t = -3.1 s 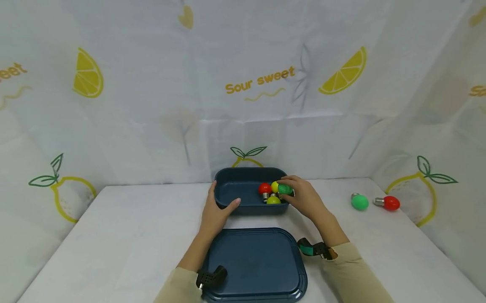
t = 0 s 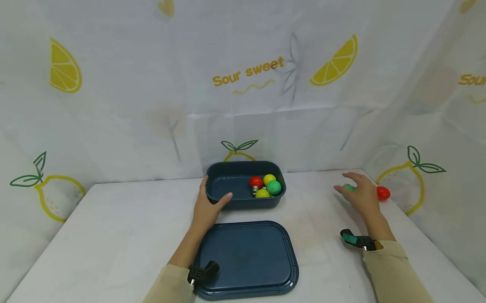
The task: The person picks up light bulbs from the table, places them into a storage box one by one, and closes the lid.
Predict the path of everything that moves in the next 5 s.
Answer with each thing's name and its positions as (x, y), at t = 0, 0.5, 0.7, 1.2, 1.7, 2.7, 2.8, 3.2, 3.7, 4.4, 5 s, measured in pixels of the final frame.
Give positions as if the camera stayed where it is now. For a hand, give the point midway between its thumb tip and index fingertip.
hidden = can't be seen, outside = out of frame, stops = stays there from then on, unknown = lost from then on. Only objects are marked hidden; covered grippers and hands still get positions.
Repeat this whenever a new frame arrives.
green light bulb: (349, 189) (349, 189) (349, 189) (344, 184) (329, 176) (274, 163) (269, 162) (260, 160) (259, 171) (252, 184) (251, 188)
right hand: (347, 181) (350, 187) (350, 188) (347, 183) (332, 173) (283, 162) (278, 162) (268, 160) (264, 171) (256, 185) (254, 189)

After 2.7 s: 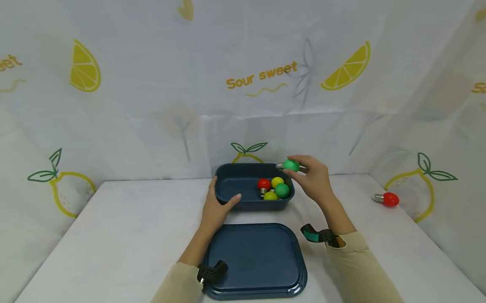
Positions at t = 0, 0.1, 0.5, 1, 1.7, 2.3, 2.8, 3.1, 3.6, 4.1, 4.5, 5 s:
green light bulb: (289, 166) (285, 165) (276, 163) (273, 173) (265, 185) (264, 190) (264, 189) (264, 189) (262, 189) (246, 194) stops
right hand: (293, 165) (288, 165) (278, 163) (273, 173) (264, 187) (263, 191) (263, 190) (263, 190) (266, 184) (301, 167) (342, 170) (378, 179)

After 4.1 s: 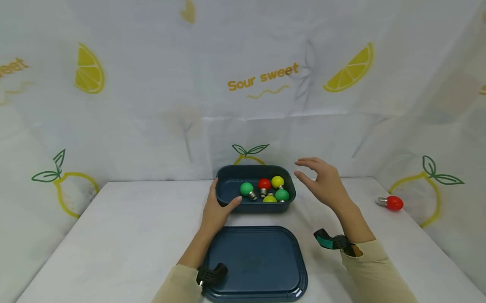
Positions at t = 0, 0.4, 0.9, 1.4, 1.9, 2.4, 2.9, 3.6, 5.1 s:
red light bulb: (392, 203) (392, 203) (392, 201) (393, 200) (392, 202) (381, 195) (350, 176) (304, 163) (279, 180)
right hand: (303, 169) (344, 172) (381, 182) (394, 194) (393, 199) (382, 193) (353, 172) (308, 162) (280, 180)

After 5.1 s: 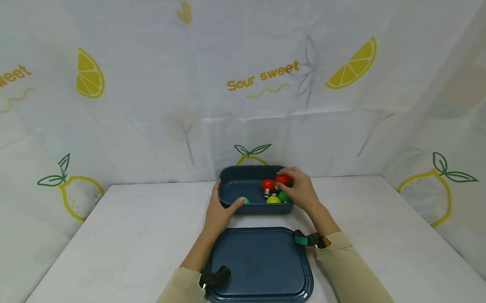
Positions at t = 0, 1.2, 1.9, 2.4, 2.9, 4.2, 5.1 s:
dark blue box lid: (259, 263) (259, 263) (259, 263) (259, 263) (259, 263) (259, 263) (267, 241)
right hand: (283, 180) (279, 185) (280, 183) (292, 168) (314, 196) (305, 262) (326, 226)

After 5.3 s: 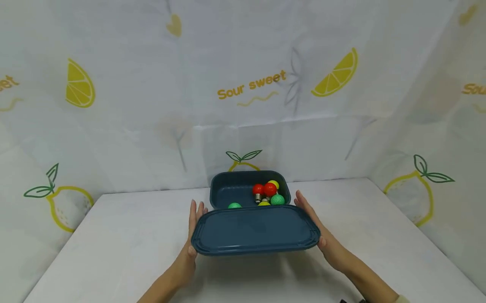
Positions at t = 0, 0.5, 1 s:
dark blue box lid: (255, 229) (248, 180) (253, 166)
left hand: (198, 222) (181, 168) (192, 153)
right hand: (317, 212) (316, 169) (329, 153)

